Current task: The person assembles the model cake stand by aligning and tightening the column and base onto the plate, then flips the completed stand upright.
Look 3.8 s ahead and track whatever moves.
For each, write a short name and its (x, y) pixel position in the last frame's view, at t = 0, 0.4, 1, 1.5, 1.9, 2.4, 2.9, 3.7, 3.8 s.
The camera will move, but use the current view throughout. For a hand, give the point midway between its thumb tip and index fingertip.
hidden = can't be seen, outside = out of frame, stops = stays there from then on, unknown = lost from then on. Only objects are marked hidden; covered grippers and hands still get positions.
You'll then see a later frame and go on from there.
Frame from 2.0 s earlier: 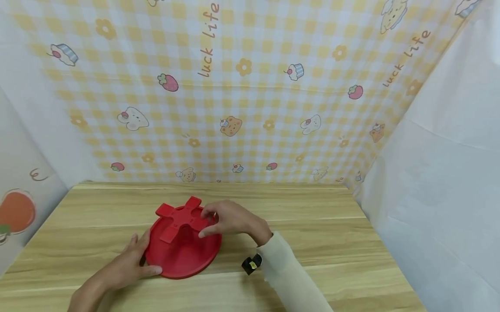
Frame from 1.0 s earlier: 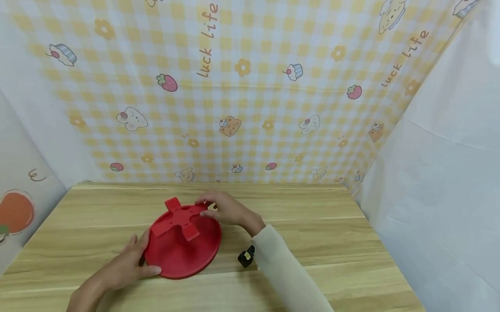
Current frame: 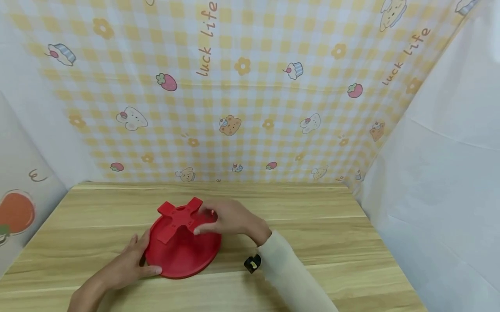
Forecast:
right hand: (193, 226) (196, 208) (194, 214) (195, 221) (192, 230) (189, 230) (191, 206) (195, 219) (195, 222)

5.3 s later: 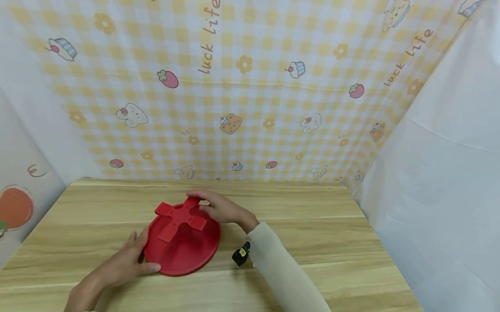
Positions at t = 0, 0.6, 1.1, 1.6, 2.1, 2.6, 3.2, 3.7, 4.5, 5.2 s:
red plastic cake stand: (182, 237) (182, 237) (182, 237) (183, 238) (182, 238) (181, 238) (182, 238) (182, 238) (184, 233) (190, 224)
left hand: (152, 247) (153, 246) (153, 245) (152, 248) (151, 248) (148, 241) (149, 251) (149, 249) (152, 244) (152, 228)
right hand: (188, 201) (192, 211) (193, 214) (193, 215) (192, 215) (206, 219) (205, 238) (205, 238) (205, 233) (216, 223)

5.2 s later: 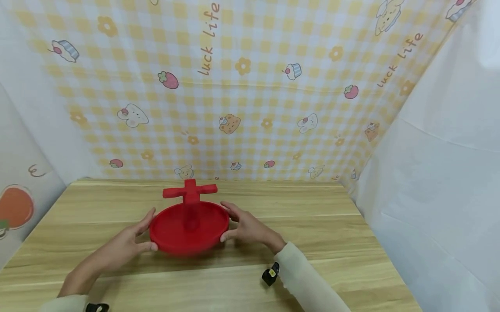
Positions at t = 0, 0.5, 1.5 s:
red plastic cake stand: (190, 222) (194, 212) (200, 205)
left hand: (152, 226) (151, 213) (158, 211)
right hand: (216, 221) (221, 207) (225, 200)

